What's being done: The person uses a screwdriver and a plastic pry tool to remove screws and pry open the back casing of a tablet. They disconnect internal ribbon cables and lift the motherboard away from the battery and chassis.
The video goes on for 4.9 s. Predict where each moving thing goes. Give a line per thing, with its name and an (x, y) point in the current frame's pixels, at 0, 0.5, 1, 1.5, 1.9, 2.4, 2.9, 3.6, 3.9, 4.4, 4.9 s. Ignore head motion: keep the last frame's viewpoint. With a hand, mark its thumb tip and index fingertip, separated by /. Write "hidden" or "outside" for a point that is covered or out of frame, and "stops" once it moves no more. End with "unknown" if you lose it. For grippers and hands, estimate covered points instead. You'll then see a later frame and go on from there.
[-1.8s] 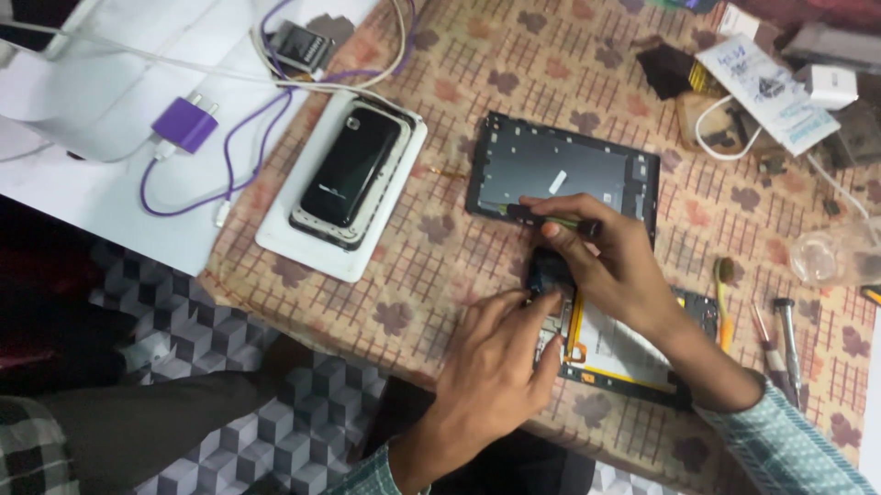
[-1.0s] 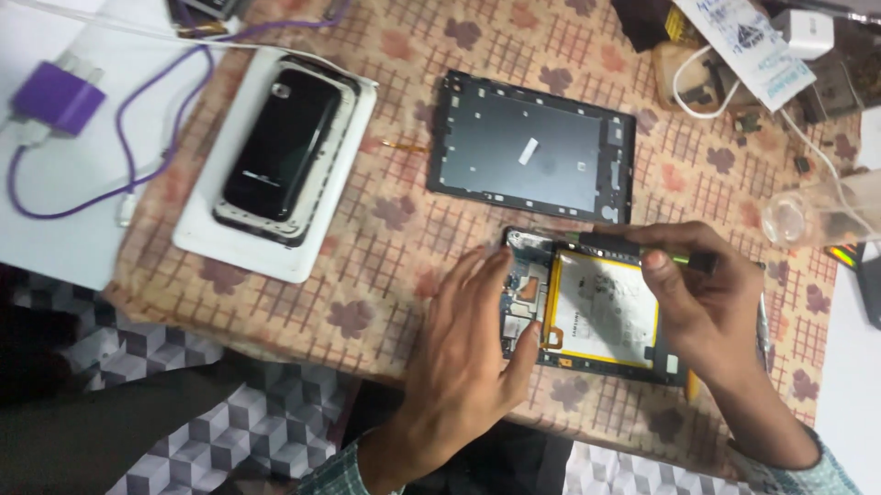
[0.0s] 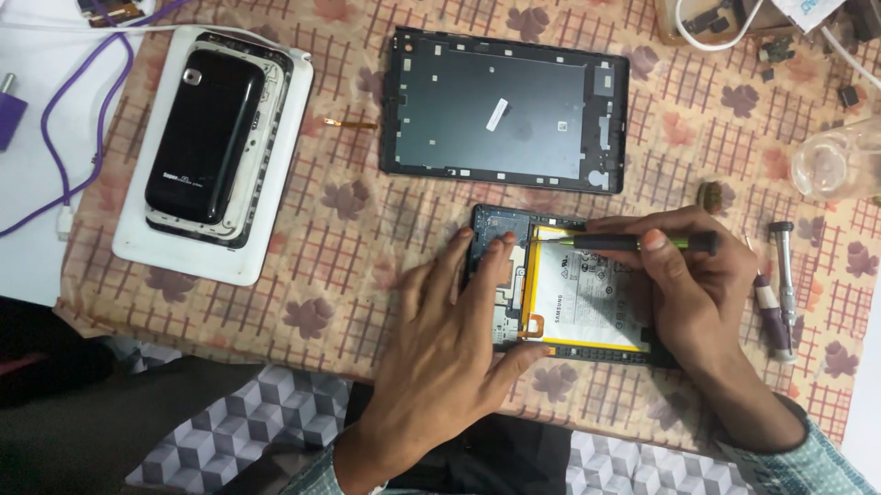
black and green precision screwdriver: (630, 242) (625, 241) (628, 241) (624, 239) (623, 239) (635, 234) (626, 244) (621, 250) (621, 249) (598, 234) (573, 247)
left hand: (544, 353)/(490, 243) (557, 390)/(498, 253) (560, 386)/(494, 254) (559, 384)/(498, 254) (562, 380)/(501, 249) (563, 372)/(519, 250) (556, 363)/(483, 230) (553, 365)/(487, 238) stops
right hand: (652, 229)/(628, 230) (647, 229)/(626, 232) (648, 229)/(627, 232) (642, 231)/(624, 231) (643, 232)/(623, 232) (662, 223)/(638, 223) (649, 235)/(635, 233) (641, 242)/(625, 237) (640, 243)/(627, 238) (587, 238)/(639, 213) (558, 273)/(602, 239)

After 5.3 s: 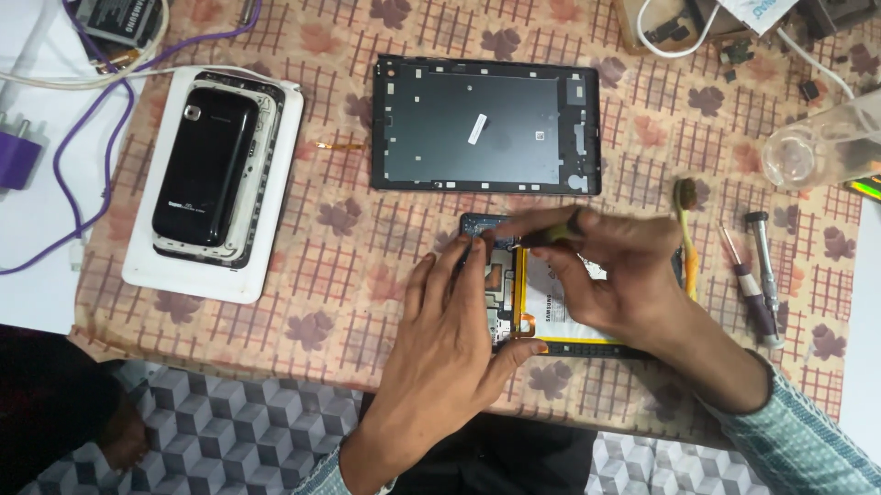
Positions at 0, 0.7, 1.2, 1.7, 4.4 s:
black and green precision screwdriver: (548, 235) (541, 222) (556, 218) (550, 238) (540, 225)
right hand: (543, 255)/(567, 191) (525, 250)/(585, 168) (535, 244)/(614, 163) (525, 258)/(558, 215) (536, 239)/(521, 235)

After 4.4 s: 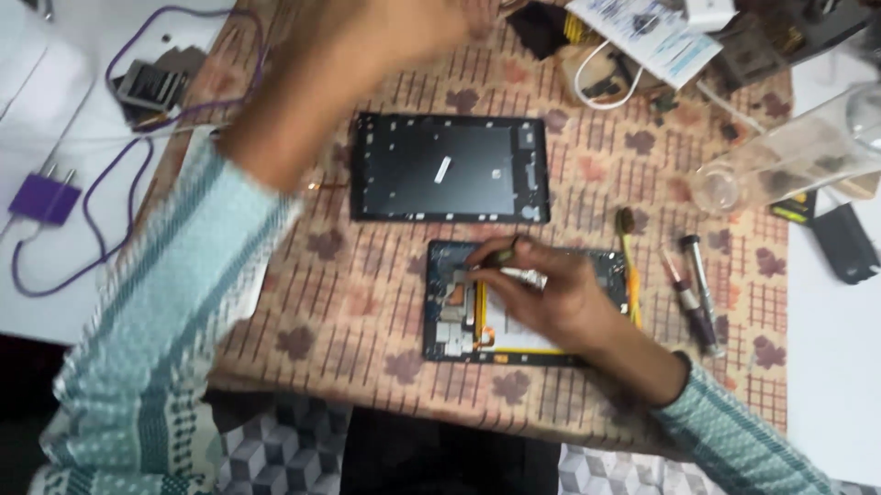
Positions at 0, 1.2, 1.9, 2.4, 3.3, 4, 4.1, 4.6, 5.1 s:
black and green precision screwdriver: (498, 257) (485, 268) (471, 269) (465, 278) (468, 274) (486, 268) (475, 266) (479, 266) (580, 259)
right hand: (496, 268)/(483, 266) (468, 288)/(476, 255) (460, 303)/(467, 239) (458, 305)/(469, 254) (463, 288)/(468, 266) (465, 283)/(485, 253) (461, 290)/(482, 236) (473, 297)/(485, 236) (542, 272)/(628, 233)

